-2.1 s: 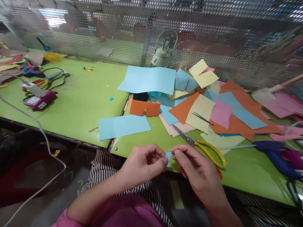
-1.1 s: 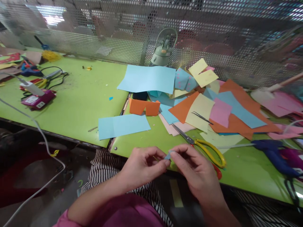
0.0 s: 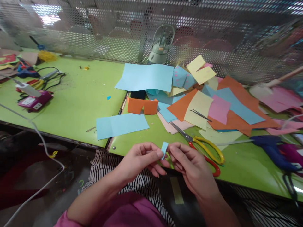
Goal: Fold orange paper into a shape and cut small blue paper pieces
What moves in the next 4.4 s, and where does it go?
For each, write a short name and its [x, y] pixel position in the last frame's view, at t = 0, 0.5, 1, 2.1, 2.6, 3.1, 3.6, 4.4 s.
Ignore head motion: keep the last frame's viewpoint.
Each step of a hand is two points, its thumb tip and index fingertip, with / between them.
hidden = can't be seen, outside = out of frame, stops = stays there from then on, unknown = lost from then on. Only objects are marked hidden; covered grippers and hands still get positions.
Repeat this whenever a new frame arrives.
small light blue paper strip: [164, 149] [167, 151] [163, 148] [160, 153] [158, 145] [152, 136] [146, 134] [144, 140]
scissors with red and yellow handles: [193, 142] [193, 142] [193, 142] [193, 142] [193, 142] [194, 156] [173, 178] [167, 167]
left hand: [164, 151]/[162, 157] [169, 154]/[163, 158] [161, 155]/[158, 159] [164, 151]/[155, 150] [162, 146]/[153, 148] [154, 137]/[146, 132] [148, 138]/[137, 125] [148, 146]/[138, 129]
right hand: [169, 145]/[169, 155] [166, 148]/[168, 153] [172, 147]/[164, 144] [164, 154]/[165, 158] [196, 152]/[195, 142] [191, 169]/[196, 152] [170, 180]/[168, 175] [158, 173]/[173, 158]

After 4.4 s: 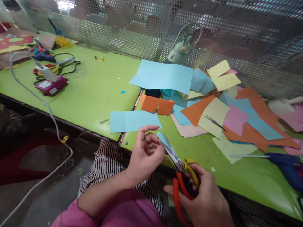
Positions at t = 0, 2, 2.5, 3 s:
small light blue paper strip: [162, 141] [161, 153] [162, 155] [163, 155]
scissors with red and yellow handles: [182, 172] hidden [205, 179] [205, 180]
left hand: [166, 147]/[156, 128] [171, 155]/[168, 156] [170, 160]/[167, 157] [170, 156]/[165, 156]

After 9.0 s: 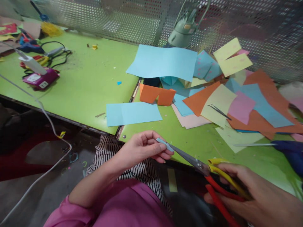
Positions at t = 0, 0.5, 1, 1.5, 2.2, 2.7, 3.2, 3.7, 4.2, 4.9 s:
small light blue paper strip: [165, 145] [164, 145] [163, 144] [163, 141] [181, 156] [183, 155] [179, 153] [180, 154] [179, 153] [178, 155]
scissors with red and yellow handles: [208, 173] [207, 172] hidden hidden [219, 140] stops
left hand: [170, 144]/[163, 145] [170, 145]/[163, 146] [170, 145]/[163, 147] [168, 139]/[162, 142] [191, 154]/[179, 157] [186, 145]/[176, 148] [185, 148]/[175, 148] [187, 151]/[175, 150] [187, 155]/[177, 157] [185, 158]/[177, 160]
right hand: [211, 179]/[212, 168] [203, 190]/[208, 163] unknown

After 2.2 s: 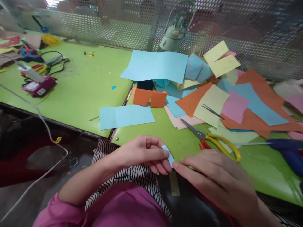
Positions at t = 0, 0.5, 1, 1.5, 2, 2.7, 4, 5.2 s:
left hand: [177, 154]/[167, 157] [172, 145]/[165, 148] [171, 147]/[164, 148] [172, 150]/[164, 150] [173, 154]/[166, 157] [172, 158]/[167, 160] [174, 154]/[168, 156] [163, 149]/[160, 153]
right hand: [189, 167]/[173, 164] [187, 166]/[173, 165] [180, 162]/[171, 162] [179, 161]/[171, 161] [173, 151]/[171, 153] [173, 152]/[168, 154] [171, 151]/[173, 156] [168, 149]/[170, 157]

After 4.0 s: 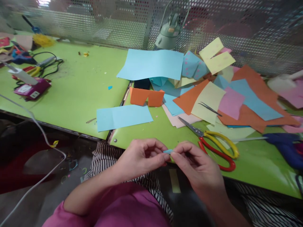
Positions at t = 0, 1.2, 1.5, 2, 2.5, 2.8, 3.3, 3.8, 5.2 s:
small light blue paper strip: [168, 152] [164, 151] [163, 149] [163, 162] [163, 159] stops
left hand: [173, 154]/[167, 156] [162, 149]/[159, 153] [167, 152]/[159, 150] [166, 161]/[158, 159] [171, 161]/[159, 157] [168, 160]/[158, 157] [156, 160]/[157, 160] [157, 163]/[159, 162] [157, 163]/[158, 164]
right hand: [170, 150]/[172, 156] [167, 149]/[169, 157] [166, 147]/[168, 154] [174, 158]/[166, 160] [173, 162]/[163, 162] [168, 157]/[163, 158] [164, 156]/[165, 160] [164, 157]/[166, 162] [164, 158]/[166, 163]

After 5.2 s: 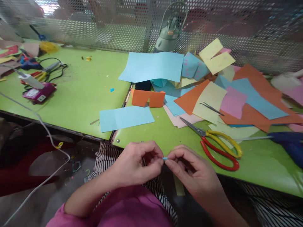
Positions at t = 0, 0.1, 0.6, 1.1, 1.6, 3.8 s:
small light blue paper strip: [165, 158] [165, 158] [164, 157] [163, 152] [163, 154] [151, 129]
scissors with red and yellow handles: [205, 136] [205, 136] [205, 136] [205, 136] [205, 136] [185, 174]
left hand: [160, 162]/[160, 163] [160, 162]/[160, 163] [159, 160]/[161, 159] [162, 150]/[159, 151] [163, 155]/[160, 154] [149, 128]/[146, 133]
right hand: [166, 157]/[168, 163] [166, 157]/[168, 163] [165, 156]/[167, 163] [164, 154]/[165, 159] [166, 154]/[167, 161] [169, 166]/[168, 173]

